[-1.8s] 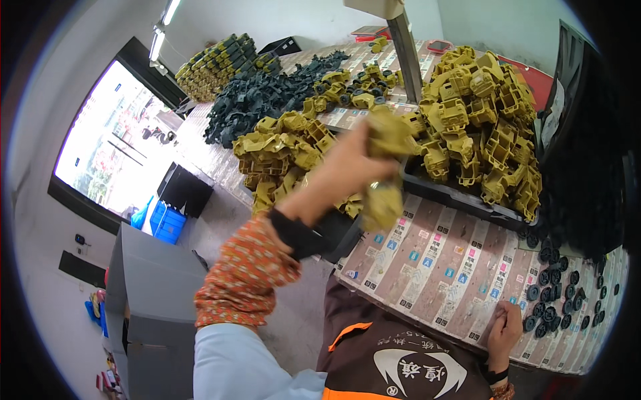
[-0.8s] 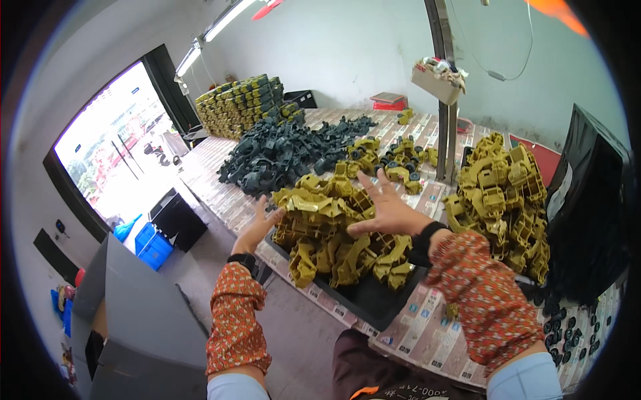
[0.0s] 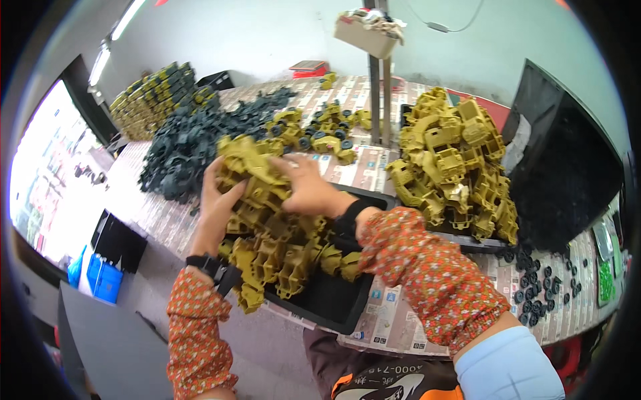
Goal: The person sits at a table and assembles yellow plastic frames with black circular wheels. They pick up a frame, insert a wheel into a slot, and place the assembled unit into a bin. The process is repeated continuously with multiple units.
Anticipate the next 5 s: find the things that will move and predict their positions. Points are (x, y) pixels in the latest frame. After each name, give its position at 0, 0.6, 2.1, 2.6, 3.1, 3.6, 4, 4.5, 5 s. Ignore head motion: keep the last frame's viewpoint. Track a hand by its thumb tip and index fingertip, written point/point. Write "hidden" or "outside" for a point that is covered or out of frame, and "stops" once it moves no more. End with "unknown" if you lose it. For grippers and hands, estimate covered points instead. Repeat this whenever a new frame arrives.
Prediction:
bunch of yellow plastic frames: (256, 180) (280, 171) (438, 276) stops
yellow plastic frame: hidden hidden (439, 318) (439, 318) (399, 329) (427, 338) (431, 343) (440, 346) (453, 350)
black plastic wheel: hidden hidden hidden hidden (520, 318) (518, 319) (476, 316) (478, 319) hidden
left hand: (244, 183)/(222, 156) (269, 163)/(260, 144) (407, 296)/(412, 271) (453, 337)/(446, 300) (418, 316)/(420, 296) (445, 312)/(453, 305) (454, 324)/(450, 316) (465, 332)/(453, 312) (477, 337)/(466, 312)
right hand: (285, 206)/(272, 160) (319, 189)/(304, 157) (502, 285)/(499, 256) (497, 329)/(494, 309) (520, 325)/(526, 315) (516, 327)/(520, 311) (485, 320)/(476, 306) (483, 326)/(478, 307) (494, 342)/(498, 311)

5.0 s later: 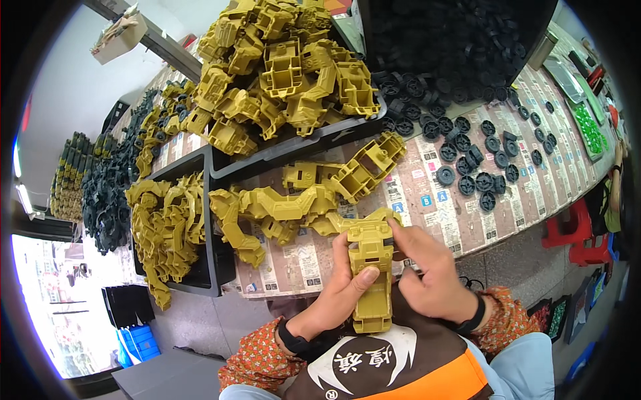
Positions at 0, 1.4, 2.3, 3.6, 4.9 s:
yellow plastic frame: (371, 275) (323, 244) (351, 268) (370, 244) (346, 284)
black plastic wheel: (487, 201) (487, 201) (477, 170) (398, 215) hidden
black plastic wheel: (446, 175) (366, 256) hidden hidden hidden
left hand: (373, 264)/(356, 228) (331, 238)/(308, 212) (343, 269)/(340, 219) (325, 259)/(361, 219) (335, 269)/(329, 235)
right hand: (411, 262)/(392, 219) (379, 284)/(367, 245) (473, 191)/(465, 180) (402, 230)/(408, 211) (373, 280)/(369, 263)

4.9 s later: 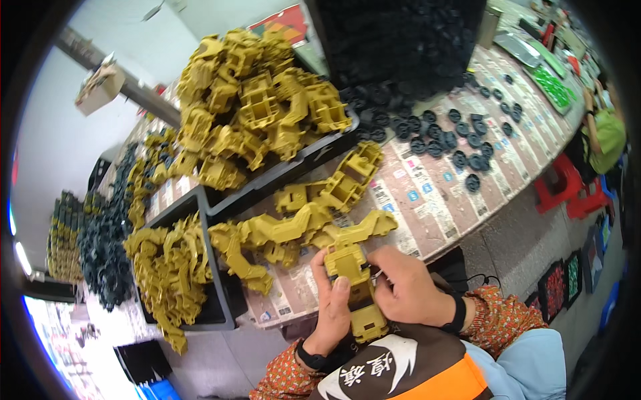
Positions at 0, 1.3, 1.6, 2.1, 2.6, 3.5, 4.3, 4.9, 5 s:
yellow plastic frame: (357, 292) (407, 237) (401, 249) (380, 254) (376, 273) (374, 268) (167, 191) hidden hidden
yellow plastic frame: (351, 176) (351, 176) (351, 176) (351, 176) (351, 176) (351, 176) (351, 176) (354, 159) (359, 153)
black plastic wheel: hidden (424, 191) (416, 201) (381, 210) (373, 241) (381, 243) hidden hidden hidden
black plastic wheel: hidden hidden (470, 84) (429, 257) (423, 276) hidden hidden hidden hidden
left hand: (342, 276)/(330, 247) (399, 219)/(377, 201) (402, 239)/(368, 210) (370, 245)/(360, 224) (379, 266)/(322, 248) (392, 265)/(316, 264) (163, 203)/(144, 199) (340, 183)/(337, 139) (347, 177)/(337, 131)
right hand: (381, 279)/(373, 263) (471, 106)/(467, 99) (476, 94)/(474, 79) (439, 275)/(420, 245) (432, 291)/(412, 262) (444, 292)/(406, 252) (470, 222)/(459, 222) (492, 160)/(488, 152) (492, 175)/(488, 165)

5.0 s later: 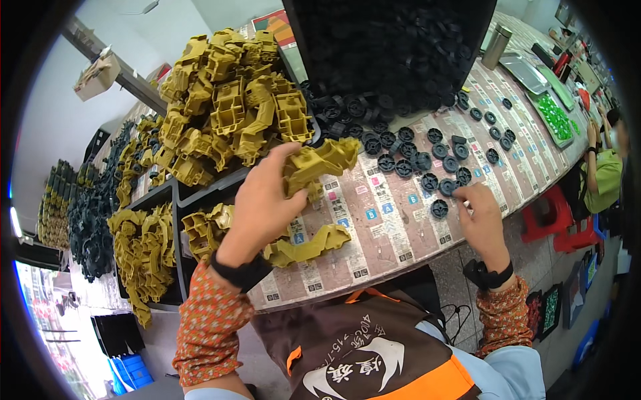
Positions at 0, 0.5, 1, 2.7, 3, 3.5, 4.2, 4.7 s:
yellow plastic frame: (316, 168) (294, 234) (304, 280) (353, 293) (326, 274) (319, 273) (307, 271) (362, 299)
black plastic wheel: (439, 208) (435, 207) (423, 207) (371, 265) (332, 238) (310, 238) hidden hidden
black plastic wheel: hidden hidden hidden (447, 189) (449, 188) (377, 263) hidden hidden
left hand: (301, 190)/(297, 144) (306, 271)/(316, 226) (291, 276)/(315, 259) (366, 290)/(343, 255) (326, 263)/(327, 250) (316, 264)/(315, 247) (325, 267)/(278, 251) (369, 298)/(355, 241)
right hand: (462, 204)/(460, 194) (439, 216)/(437, 195) (430, 215)/(426, 196) (410, 251)/(395, 238) (461, 199)/(457, 177) (389, 268)/(392, 257) (368, 317)/(346, 272) (391, 279)/(374, 249)

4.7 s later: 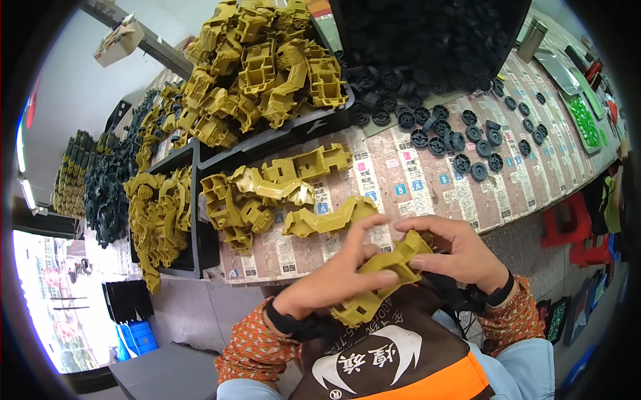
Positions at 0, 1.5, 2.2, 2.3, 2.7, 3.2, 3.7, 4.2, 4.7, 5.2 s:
yellow plastic frame: (383, 278) (365, 252) (373, 259) (376, 262) (361, 257) (328, 232) (328, 236) (259, 215) (161, 138) hidden
yellow plastic frame: (330, 218) (330, 218) (330, 218) (330, 218) (330, 218) (330, 218) (330, 218) (330, 218) (330, 218) (342, 209)
black plastic wheel: hidden (342, 229) (348, 233) (354, 236) (339, 228) (314, 225) (289, 221) hidden hidden hidden
black plastic wheel: (462, 163) (387, 212) (384, 221) (383, 222) (381, 226) (319, 184) (323, 195) hidden hidden hidden
black plastic wheel: (479, 171) (479, 171) (479, 171) (479, 171) (452, 194) (405, 232) (371, 252) (305, 236) hidden hidden
left hand: (392, 277)/(381, 216) (378, 250)/(356, 219) (386, 256)/(354, 218) (389, 261)/(355, 221) (377, 256)/(355, 219) (323, 218)/(331, 212) (343, 232)/(311, 208) (255, 198)/(249, 181) (149, 144)/(155, 146) (350, 241)/(348, 197)
right hand: (416, 259)/(402, 225) (389, 225)/(383, 203) (405, 248)/(394, 211) (408, 254)/(397, 216) (463, 190)/(458, 175) (413, 242)/(404, 216) (388, 277)/(371, 237) (393, 266)/(363, 239) (449, 242)/(434, 235) (488, 190)/(479, 181)

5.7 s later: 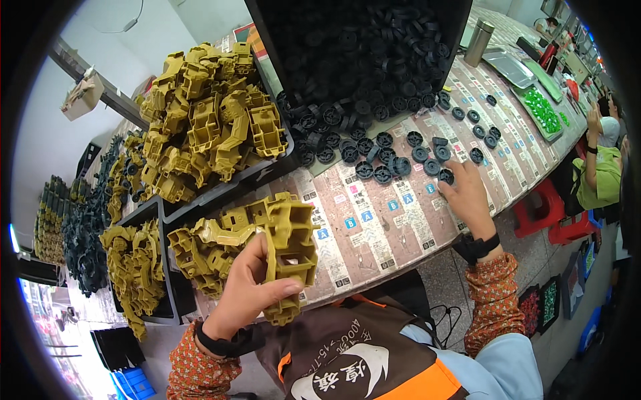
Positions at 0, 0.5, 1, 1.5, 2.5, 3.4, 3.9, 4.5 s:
yellow plastic frame: (287, 255) (295, 277) (318, 292) (331, 300) (293, 271) (295, 266) (303, 264) (309, 268)
black plastic wheel: (446, 177) (433, 204) (398, 225) (345, 267) (301, 233) (304, 230) (299, 222) (304, 227)
black plastic wheel: (432, 167) (432, 167) (432, 167) (432, 167) (432, 167) (442, 175) (353, 278) (338, 290)
left hand: (302, 281)/(295, 246) (266, 267)/(300, 245) (318, 289)/(304, 255) (349, 296)/(313, 263) (295, 263)/(301, 255) (300, 268)/(297, 248) (300, 259)/(304, 245) (312, 268)/(304, 251)
right hand: (446, 184)/(450, 168) (431, 210)/(439, 196) (404, 241)/(394, 213) (353, 280)/(341, 250) (421, 175)/(422, 166) (436, 183)/(435, 169) (369, 281)/(355, 257) (353, 298)/(343, 271)

